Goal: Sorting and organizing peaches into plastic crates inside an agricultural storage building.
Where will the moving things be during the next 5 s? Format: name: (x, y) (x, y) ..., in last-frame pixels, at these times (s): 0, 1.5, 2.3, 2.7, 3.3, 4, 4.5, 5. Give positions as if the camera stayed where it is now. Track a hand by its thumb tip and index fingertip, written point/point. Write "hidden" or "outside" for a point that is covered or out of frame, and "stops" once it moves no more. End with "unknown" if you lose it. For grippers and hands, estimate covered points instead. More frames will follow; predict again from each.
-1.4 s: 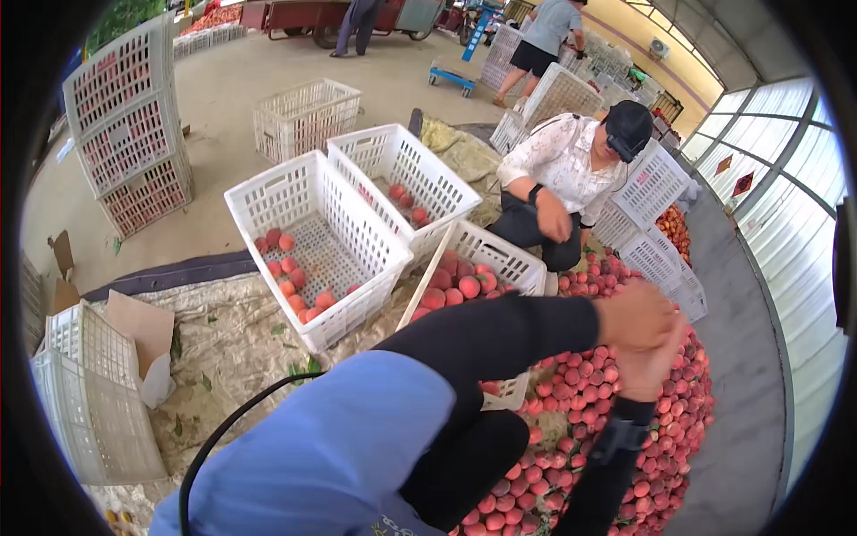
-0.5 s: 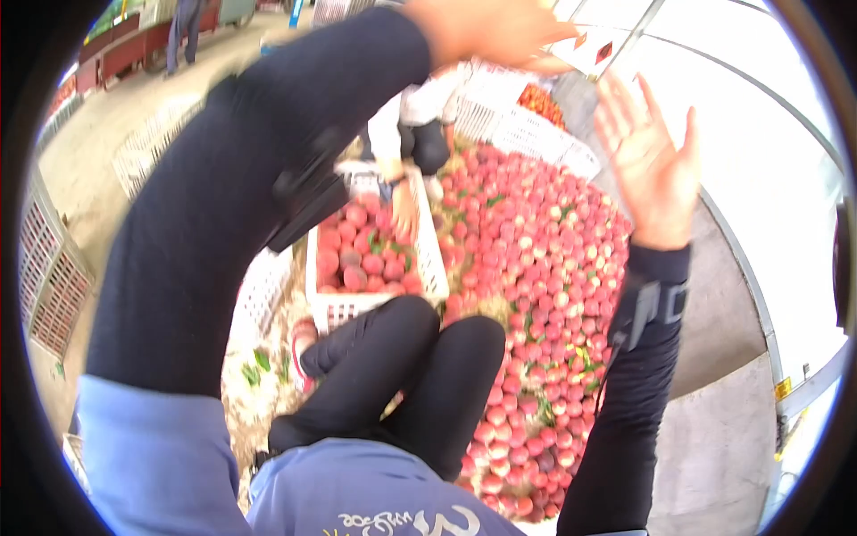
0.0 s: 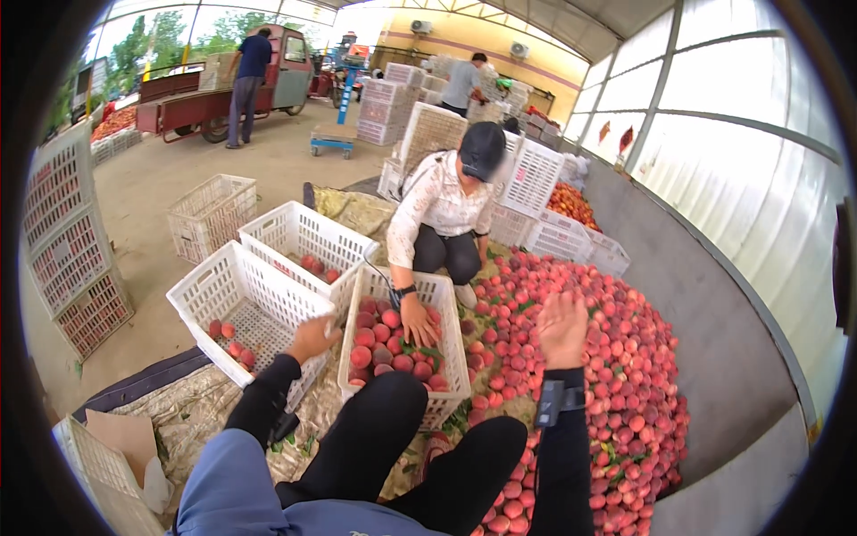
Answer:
white plastic crate full of peaches: (402, 342) (398, 342) (394, 339) (396, 339) (400, 351) (383, 360) (394, 351) (395, 342)
pink-red peach: hidden hidden hidden hidden hidden (493, 411) (452, 327) (432, 340)
left hand: (339, 335)/(331, 319) (335, 371)/(331, 362) (353, 337)/(350, 314) (352, 339)/(353, 315) (345, 332)/(347, 306) (332, 323)/(335, 302) (343, 325)/(342, 302) (352, 327)/(347, 306)
right hand: (582, 300)/(564, 294) (462, 407)/(475, 406) (428, 343)/(435, 339) (404, 354)/(406, 334) (511, 379)/(509, 378) (485, 409)/(501, 403) (454, 340)/(456, 315) (448, 330)/(441, 320)

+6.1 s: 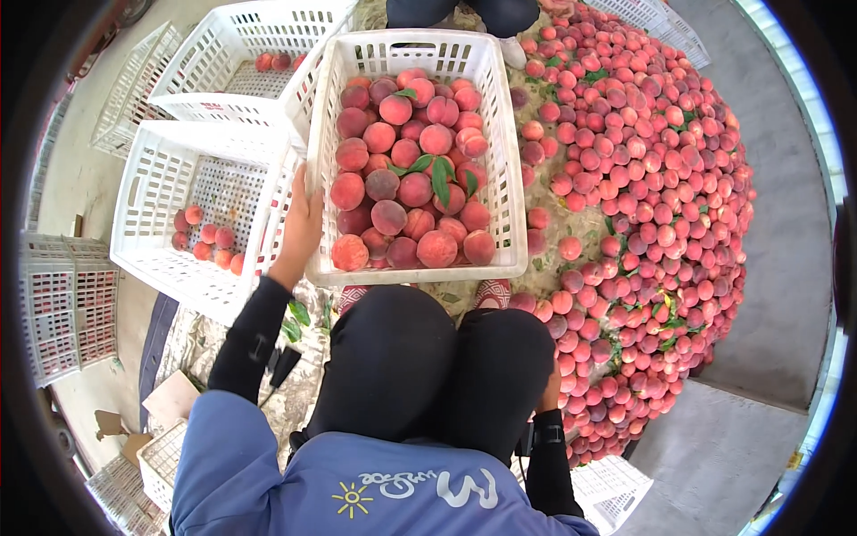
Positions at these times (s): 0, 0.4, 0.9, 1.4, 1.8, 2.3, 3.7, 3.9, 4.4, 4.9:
white plastic crate full of peaches: (415, 161) (416, 162) (409, 174) (406, 170) (396, 159) (405, 159) (404, 159) (417, 167) (408, 151) (397, 149)
orange-red peach: (349, 253) (349, 253) (349, 253) (349, 253) (349, 253) (349, 253) (340, 234) stops
large red peach: hidden hidden hidden hidden hidden hidden hidden hidden (551, 206) (352, 151)
left hand: (317, 193)/(301, 165) (308, 234)/(301, 218) (301, 239)/(301, 226) (285, 215)/(282, 195) (271, 202)/(270, 186) (283, 217)/(279, 203) (333, 249)/(340, 227) (321, 235)/(331, 223) (320, 240)/(330, 223) (330, 239)/(337, 225)
right hand: (539, 357)/(539, 348) (533, 237)/(531, 219) (514, 211)/(519, 179) (495, 189)/(500, 165) (574, 328)/(579, 320) (524, 296)/(534, 281) (466, 196)/(457, 169) (600, 262)/(598, 248) (550, 217)/(552, 201) (363, 166)/(348, 139)

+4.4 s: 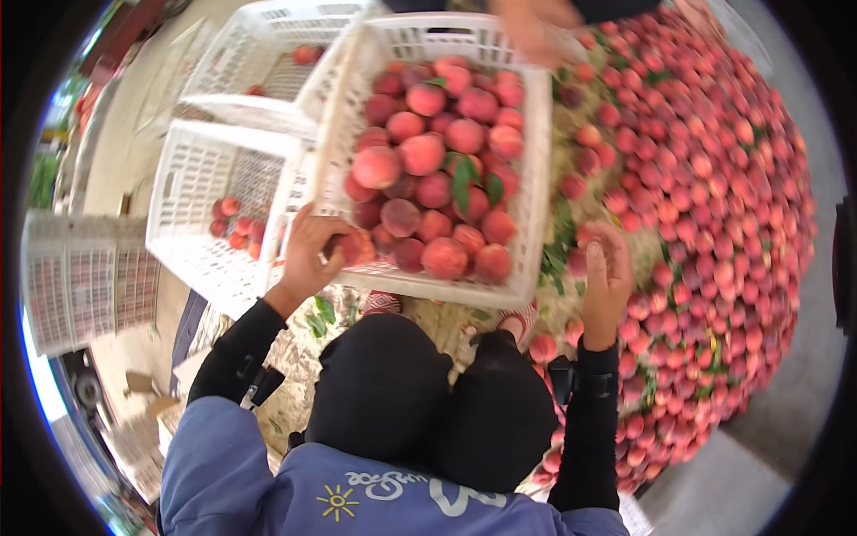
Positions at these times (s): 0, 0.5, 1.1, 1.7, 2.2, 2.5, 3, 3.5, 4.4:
white plastic crate full of peaches: (435, 158) (418, 158) (404, 157) (404, 161) (404, 157) (406, 158) (406, 156) (409, 151) (418, 151)
large red peach: (591, 237) (371, 157) (377, 252) stops
large coral peach: (378, 166) (378, 166) (378, 166) (378, 166) (359, 205) (354, 179) stops
large pink peach: hidden hidden (411, 156) (413, 153) (421, 161) (393, 149) (390, 198) (386, 212) (423, 220)
left hand: (336, 250)/(346, 234) (345, 251)/(351, 237) (352, 250)/(355, 239) (387, 286)/(386, 233) (392, 289)/(389, 236) (392, 290)/(389, 238) (390, 289)/(386, 240) (393, 255)/(385, 182) (393, 256)/(385, 210)
right hand: (589, 248)/(595, 228) (387, 172)/(371, 143) (408, 265)/(387, 232) (422, 171)/(416, 134) (349, 203)/(345, 185) (411, 172)/(401, 140) (393, 211)/(393, 167) (398, 233)/(389, 181) (431, 236)/(430, 193)

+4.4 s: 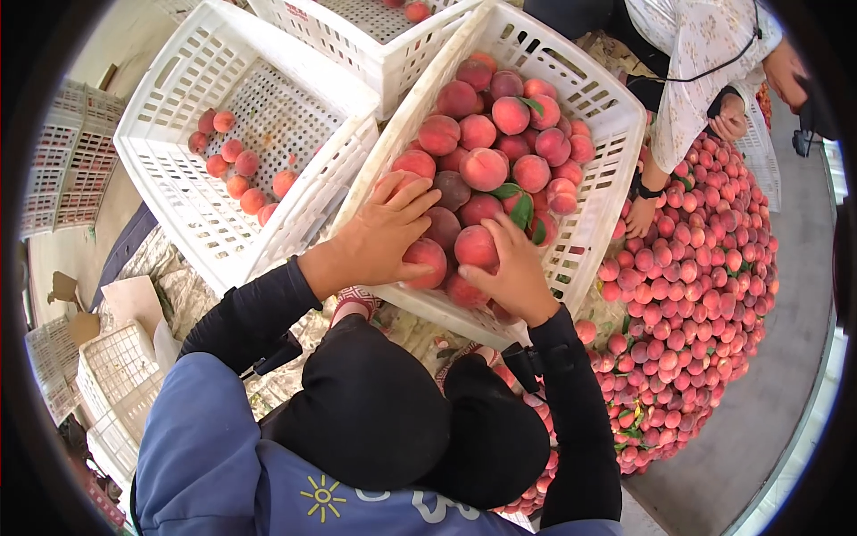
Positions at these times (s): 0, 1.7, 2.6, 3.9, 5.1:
large pink peach: (477, 248) (522, 269) (500, 227) (490, 243) (490, 243)
pale pink peach: hidden hidden hidden (462, 146) (478, 160)
left hand: (424, 268)/(433, 215) (411, 250)/(428, 160) (420, 231)/(447, 186) (431, 259)/(442, 173) (427, 255)/(437, 184)
right hand: (468, 261)/(484, 217) (426, 239)/(427, 188) (478, 239)/(505, 201) (453, 159)/(473, 132) (457, 202)/(455, 179)

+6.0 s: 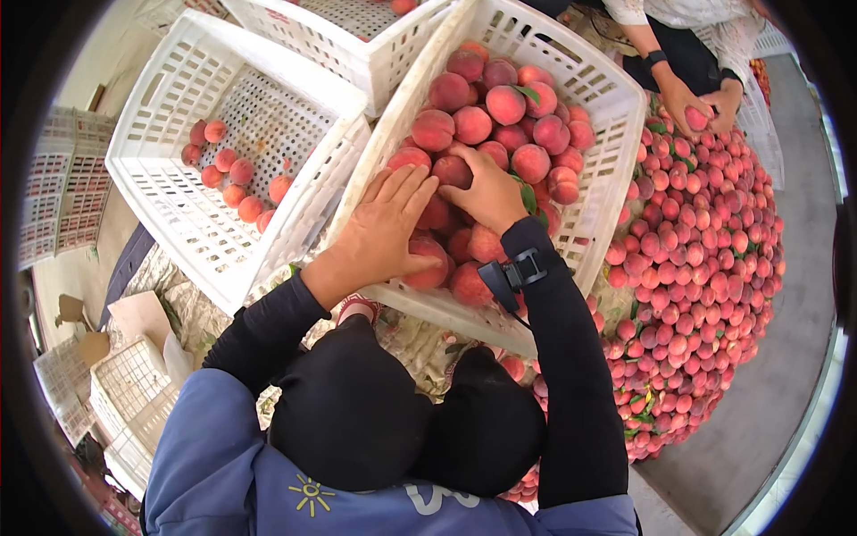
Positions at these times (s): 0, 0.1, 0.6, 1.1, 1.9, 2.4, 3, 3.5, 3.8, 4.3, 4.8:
white plastic crate full of peaches: (489, 172) (494, 169) (485, 186) (471, 166) (473, 166) (475, 175) (474, 170) (471, 169) (472, 168) (472, 170) (491, 180)
left hand: (427, 256)/(434, 178) (424, 254)/(432, 180) (403, 211)/(424, 159) (382, 186)/(404, 145) (372, 215)/(397, 173) (386, 193)/(408, 162) (382, 183)/(402, 153) (380, 183)/(399, 152) (376, 187)/(397, 157) (381, 224)/(399, 182) (408, 238)/(418, 182)
right hand: (446, 188)/(461, 146) (464, 189)/(484, 148) (524, 454)/(510, 449) (473, 419)/(487, 418) (624, 309)/(614, 292) (492, 390)/(473, 376) (549, 410)/(554, 405) (496, 427)/(492, 424) (569, 347)/(562, 337) (561, 405)/(569, 404) (589, 397)/(597, 392)

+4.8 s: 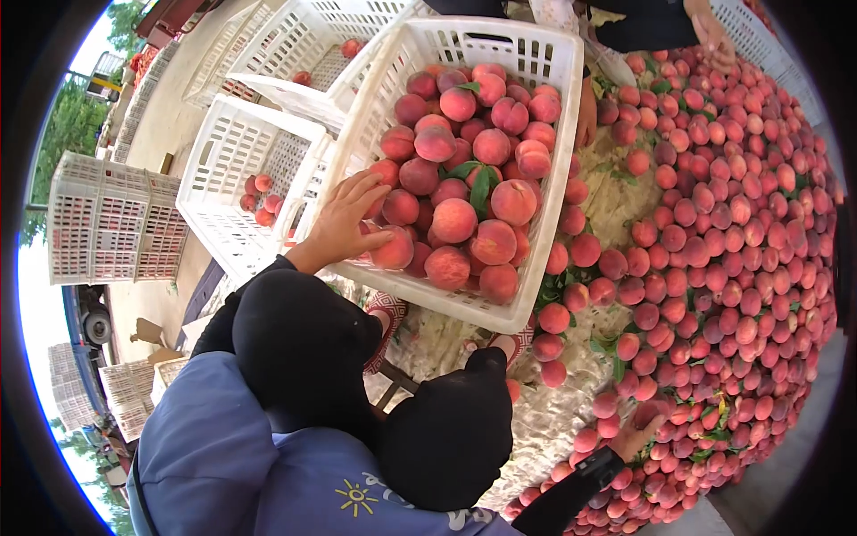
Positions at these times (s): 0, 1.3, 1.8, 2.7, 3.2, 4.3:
white plastic crate full of peaches: (455, 172) (443, 167) (442, 158) (432, 152) (441, 163) (437, 156)
large pink peach: (454, 220) (454, 220) (454, 220) (400, 207) hidden hidden
small red peach: (649, 415) (133, 41) hidden hidden hidden hidden
left hand: (388, 235)/(388, 186) (433, 232)/(421, 197) (416, 238)/(407, 184) (376, 220)/(383, 170) (406, 257)/(420, 200) (418, 272)/(422, 204)
right hand: (646, 412)/(659, 407) (156, 12)/outside (502, 249)/(528, 212) (403, 230)/(411, 182) (497, 208)/(501, 172) (432, 267)/(443, 228)

